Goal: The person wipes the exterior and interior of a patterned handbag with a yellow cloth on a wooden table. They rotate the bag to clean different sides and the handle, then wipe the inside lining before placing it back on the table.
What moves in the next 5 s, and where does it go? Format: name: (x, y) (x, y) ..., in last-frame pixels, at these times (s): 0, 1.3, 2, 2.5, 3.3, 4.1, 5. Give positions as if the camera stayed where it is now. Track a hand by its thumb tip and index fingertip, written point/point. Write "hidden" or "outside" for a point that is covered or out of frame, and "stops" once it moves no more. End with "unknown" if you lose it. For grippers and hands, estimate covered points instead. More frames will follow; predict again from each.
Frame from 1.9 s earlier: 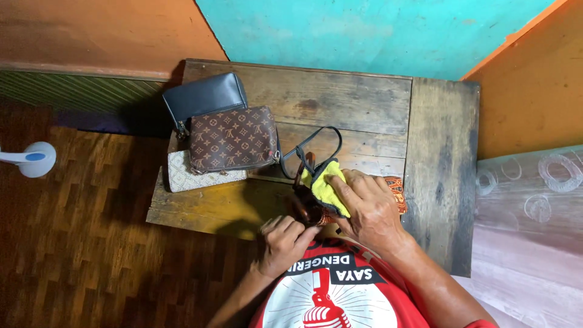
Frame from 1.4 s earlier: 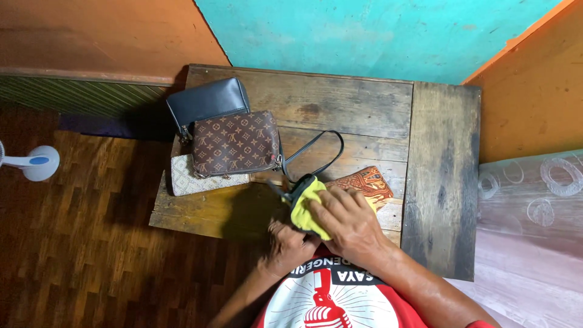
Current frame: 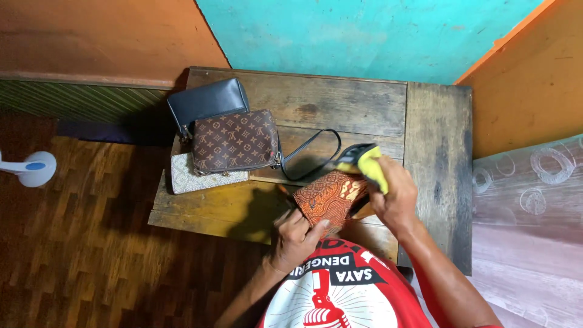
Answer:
orange patterned handbag: (330, 199) (330, 192) (340, 202) (374, 190) (341, 206) (337, 180) (329, 176)
yellow cleaning cloth: (366, 164) (365, 164) (383, 175) (347, 203) (371, 178) (346, 192) (332, 176)
left hand: (329, 218)/(313, 226) (325, 213)/(319, 213) (329, 210)/(317, 226) (342, 226)/(320, 239) (334, 223)/(324, 234) (334, 235)/(316, 237) (305, 229)/(300, 225)
right hand: (371, 185)/(371, 161) (371, 165)/(379, 148) (389, 189)/(395, 172) (341, 220)/(348, 193) (377, 195)/(379, 174) (360, 206)/(356, 192) (339, 192)/(341, 170)

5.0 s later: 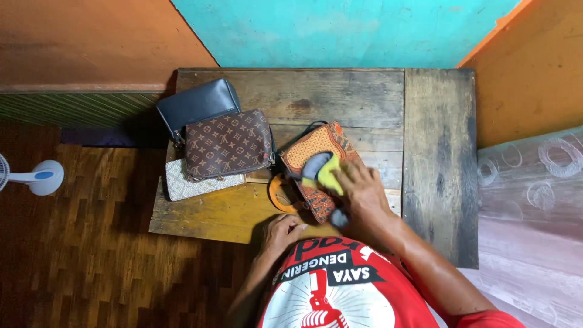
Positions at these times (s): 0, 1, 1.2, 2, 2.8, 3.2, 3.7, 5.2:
yellow cleaning cloth: (328, 174) (354, 151) (314, 197) (370, 163) (335, 120) (322, 122) (316, 134) (308, 125)
left hand: (306, 226)/(301, 222) (307, 211)/(305, 196) (312, 213)/(306, 201) (315, 214)/(307, 200) (317, 208)/(302, 199) stops
right hand: (336, 190)/(337, 167) (355, 173)/(357, 160) (327, 209)/(322, 198) (372, 183)/(374, 172) (334, 129)/(328, 121) (318, 133)/(308, 124) (307, 152)/(305, 140) (314, 149)/(303, 131)

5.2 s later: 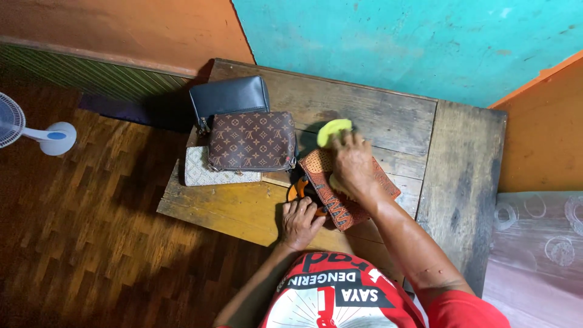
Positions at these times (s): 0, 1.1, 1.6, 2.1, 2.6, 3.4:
yellow cleaning cloth: (336, 138) (314, 178) (310, 158) (312, 154) (315, 147) (359, 154)
left hand: (328, 217)/(316, 205) (321, 217)/(309, 216) (328, 216)/(315, 205) stops
right hand: (338, 162)/(331, 142) (331, 197)/(313, 183) (312, 172)/(307, 162) (305, 166)/(311, 161) (309, 165)/(319, 158) (345, 138)/(352, 141)

